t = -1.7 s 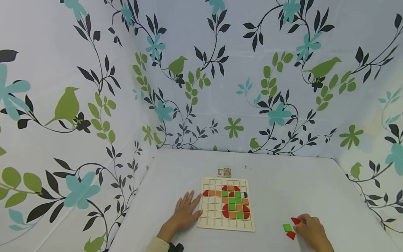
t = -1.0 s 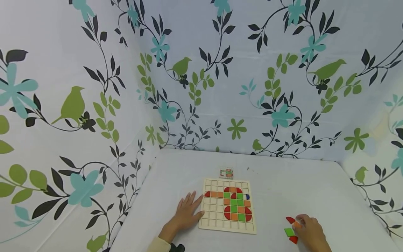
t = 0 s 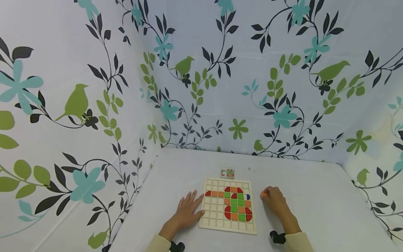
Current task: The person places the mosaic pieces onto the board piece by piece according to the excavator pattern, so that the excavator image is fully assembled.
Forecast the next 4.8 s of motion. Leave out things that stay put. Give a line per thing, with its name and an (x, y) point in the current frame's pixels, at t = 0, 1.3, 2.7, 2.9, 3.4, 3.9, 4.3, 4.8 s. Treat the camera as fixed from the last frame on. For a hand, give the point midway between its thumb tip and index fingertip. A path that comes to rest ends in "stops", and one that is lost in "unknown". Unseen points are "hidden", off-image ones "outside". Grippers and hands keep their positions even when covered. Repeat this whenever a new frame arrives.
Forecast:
orange square tile: (264, 195) (207, 199) stops
green square tile: (290, 232) (290, 232) (289, 233) (286, 232) (281, 226) (270, 210) (260, 199) (230, 192)
right hand: (260, 194) (204, 200) (287, 237) (287, 236) (277, 226) (265, 210) (256, 198) (225, 193)

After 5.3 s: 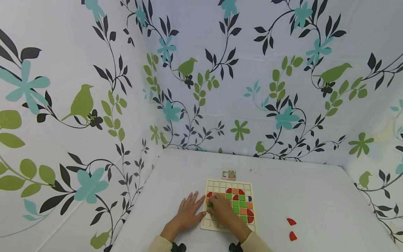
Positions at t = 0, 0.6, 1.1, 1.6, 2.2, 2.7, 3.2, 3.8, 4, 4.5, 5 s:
red quarter-circle tile: (293, 236) (293, 236) (293, 236) (288, 231) (283, 226) (269, 213) (254, 200) (210, 211) stops
right hand: (205, 207) (204, 208) (224, 206) unknown

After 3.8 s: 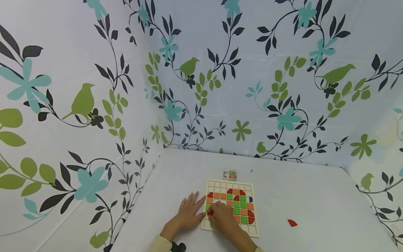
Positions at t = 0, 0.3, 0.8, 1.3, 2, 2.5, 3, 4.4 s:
red quarter-circle tile: (292, 223) (292, 223) (292, 223) (292, 223) (290, 223) (288, 223) (286, 223) (226, 211)
right hand: (206, 213) (204, 217) (203, 215) (204, 215) (274, 212) (280, 221) (280, 223) (220, 211)

